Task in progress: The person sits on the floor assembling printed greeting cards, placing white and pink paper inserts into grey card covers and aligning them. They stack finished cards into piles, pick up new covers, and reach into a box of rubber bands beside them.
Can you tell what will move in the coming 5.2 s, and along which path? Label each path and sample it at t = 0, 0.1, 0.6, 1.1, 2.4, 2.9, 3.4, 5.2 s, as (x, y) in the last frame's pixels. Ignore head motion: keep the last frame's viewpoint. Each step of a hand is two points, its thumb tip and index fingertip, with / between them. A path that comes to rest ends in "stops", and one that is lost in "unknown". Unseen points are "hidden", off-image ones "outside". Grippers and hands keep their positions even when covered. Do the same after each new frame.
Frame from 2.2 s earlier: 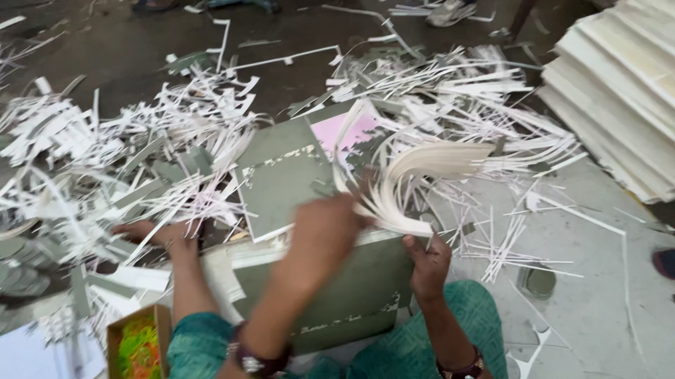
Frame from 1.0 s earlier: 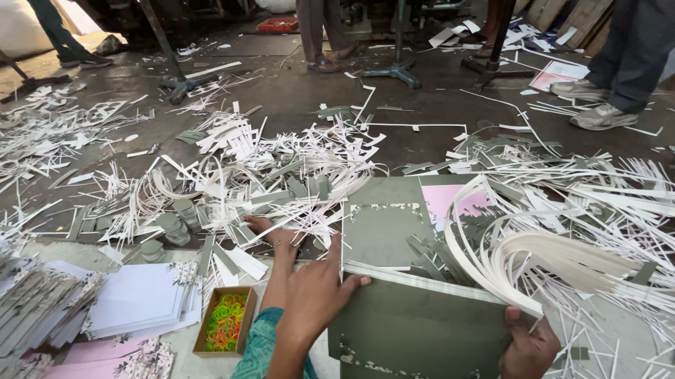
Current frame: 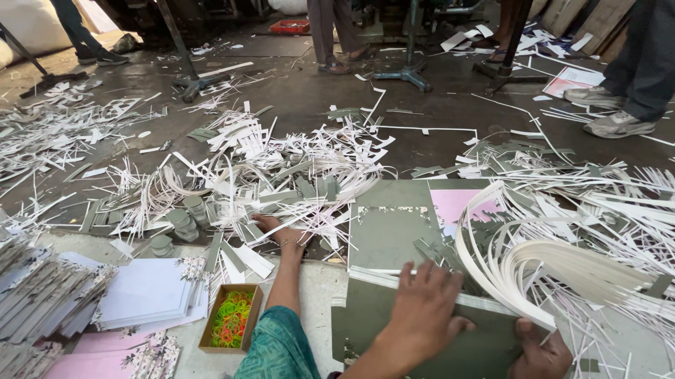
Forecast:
stack of grey-green floral card covers: (427, 328) (427, 329) (428, 334) (427, 336) (414, 334) (403, 341) (435, 366) (388, 349)
bunch of white paper trim strips: (538, 263) (537, 263) (536, 262) (534, 263) hidden hidden hidden (525, 281)
left hand: (471, 326)/(457, 272) (471, 330)/(459, 287) (470, 328)/(456, 306) (471, 328)/(457, 306) (481, 333)/(465, 311) (486, 336)/(467, 315) (482, 367)/(464, 344) (380, 336)/(370, 315)

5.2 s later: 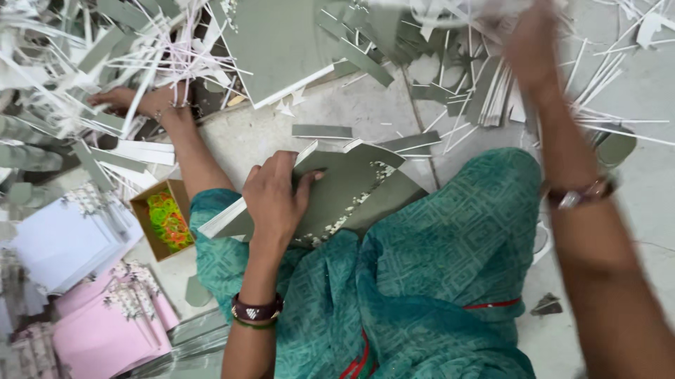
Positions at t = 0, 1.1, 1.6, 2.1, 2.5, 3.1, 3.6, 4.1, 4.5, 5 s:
stack of grey-green floral card covers: (322, 195) (263, 249) (251, 211) outside (254, 370) outside stops
bunch of white paper trim strips: (464, 13) (374, 204) (374, 204) (374, 204) (374, 204) (374, 204) (374, 204) (452, 44) outside (455, 42)
left hand: (316, 170)/(295, 157) (228, 346)/(148, 345) (254, 363)/(220, 357) outside outside (239, 284)/(220, 278) (270, 156)/(249, 144) (393, 149)/(355, 142) (392, 108)/(352, 113) (431, 92)/(421, 96)
right hand: (474, 48)/outside (303, 229)/(303, 213) (246, 373)/(220, 372) unknown

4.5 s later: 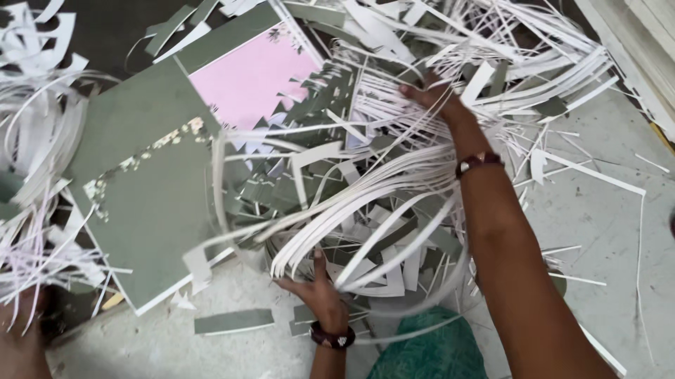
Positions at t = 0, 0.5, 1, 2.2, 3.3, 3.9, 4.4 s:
bunch of white paper trim strips: (353, 200) (367, 234) (451, 289) hidden hidden hidden hidden
heap of white and green paper scraps: (443, 89) (456, 118) (471, 134) hidden hidden hidden (417, 94)
small stack of grey-green die-cut tags: (557, 286) (557, 286) (557, 286) (557, 286) (512, 272) (520, 264) (332, 304)
grey-green offcut strip: (233, 321) (233, 321) (233, 321) (233, 321) (233, 321) (253, 307) (237, 304)
grey-green offcut strip: (316, 318) (316, 318) hidden (330, 326) (563, 172) (563, 172) hidden
left hand: (319, 253)/(277, 259) (358, 217)/(349, 216) (373, 202)/(364, 184) (306, 365)/(305, 328) (424, 232)/(403, 193) (244, 293)/(229, 271) (293, 276)/(284, 266)
right hand: (395, 92)/(413, 76) (387, 222)/(396, 178) (376, 226)/(375, 176) unknown

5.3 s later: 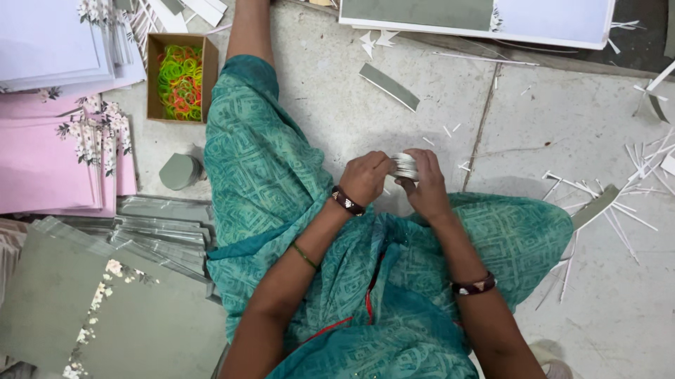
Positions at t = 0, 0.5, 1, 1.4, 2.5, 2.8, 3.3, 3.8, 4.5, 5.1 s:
small stack of grey-green die-cut tags: (404, 166) (393, 148) (401, 145) (399, 144) (216, 168) (198, 163) (199, 164) (200, 168) (188, 178) (385, 132)
small stack of grey-green die-cut tags: (180, 172) (180, 172) (180, 172) (180, 172) (180, 172) (180, 172) (180, 172) (186, 177) (175, 187) (379, 115)
left hand: (378, 162)/(386, 161) (377, 167)/(388, 126) (387, 163)/(395, 122) (394, 160)/(398, 123) (231, 168)/(218, 149) (209, 155)/(214, 148) (215, 156)/(205, 152) (209, 157)/(220, 174) (195, 176)/(201, 166) (380, 159)/(381, 101)
right hand: (400, 179)/(409, 152) (393, 160)/(395, 132) (400, 163)/(409, 121) (400, 158)/(410, 123) (241, 150)/(239, 144) (222, 148)/(224, 143) (218, 155)/(225, 141) (207, 154)/(221, 151) (184, 173)/(197, 156) (396, 160)/(397, 107)

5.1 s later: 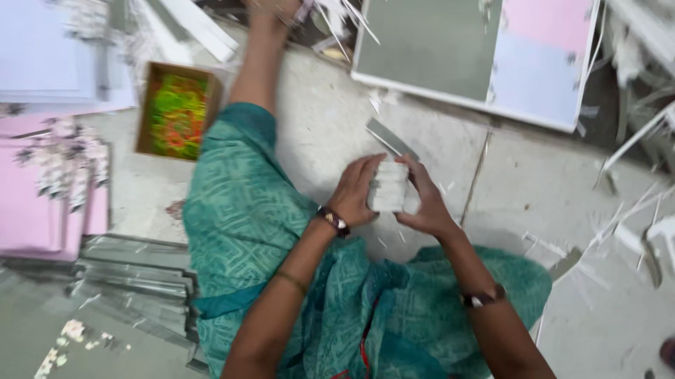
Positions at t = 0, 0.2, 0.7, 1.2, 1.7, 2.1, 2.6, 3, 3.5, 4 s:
small stack of grey-green die-cut tags: (389, 187) (374, 196) (376, 198) (374, 199) (382, 187) (375, 198) (358, 153) (352, 154) (343, 154) (379, 204)
small stack of grey-green die-cut tags: (390, 175) (383, 177) (388, 171) (383, 174) (392, 185) (368, 210) (330, 159) (320, 160) (306, 162) (402, 230)
left hand: (375, 207)/(382, 153) (369, 212)/(371, 167) (374, 223)/(362, 168) (365, 225)/(363, 179) outside (383, 182)/(348, 108) (376, 158)/(361, 129) (375, 153)/(364, 128) (345, 173)/(335, 137) (357, 222)/(381, 184)
right hand: (392, 211)/(395, 160) (380, 219)/(392, 167) (373, 209)/(397, 170) (362, 217)/(392, 169) (378, 207)/(371, 153) (385, 222)/(364, 165) (228, 108)/(225, 109) (224, 116)/(222, 119) (327, 55)/(327, 50) (404, 170)/(399, 163)

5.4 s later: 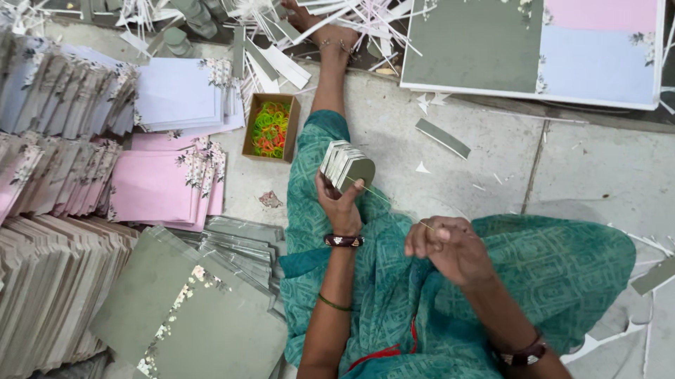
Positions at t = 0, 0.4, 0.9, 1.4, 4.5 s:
small stack of grey-green die-cut tags: (348, 168) (340, 171) (372, 199) (408, 227) hidden
small stack of grey-green die-cut tags: (336, 159) (331, 152) (354, 188) (403, 208) hidden
yellow-green rubber band: (388, 202) (351, 175) (407, 188) (421, 208) hidden
left hand: (361, 182)/(329, 159) (351, 198)/(315, 157) (397, 226)/(335, 183) (420, 256)/(385, 212) (456, 222)/(462, 205)
right hand: (442, 233)/(437, 253) (423, 194)/(410, 160) (398, 235)/(392, 159) (403, 239)/(402, 177) unknown

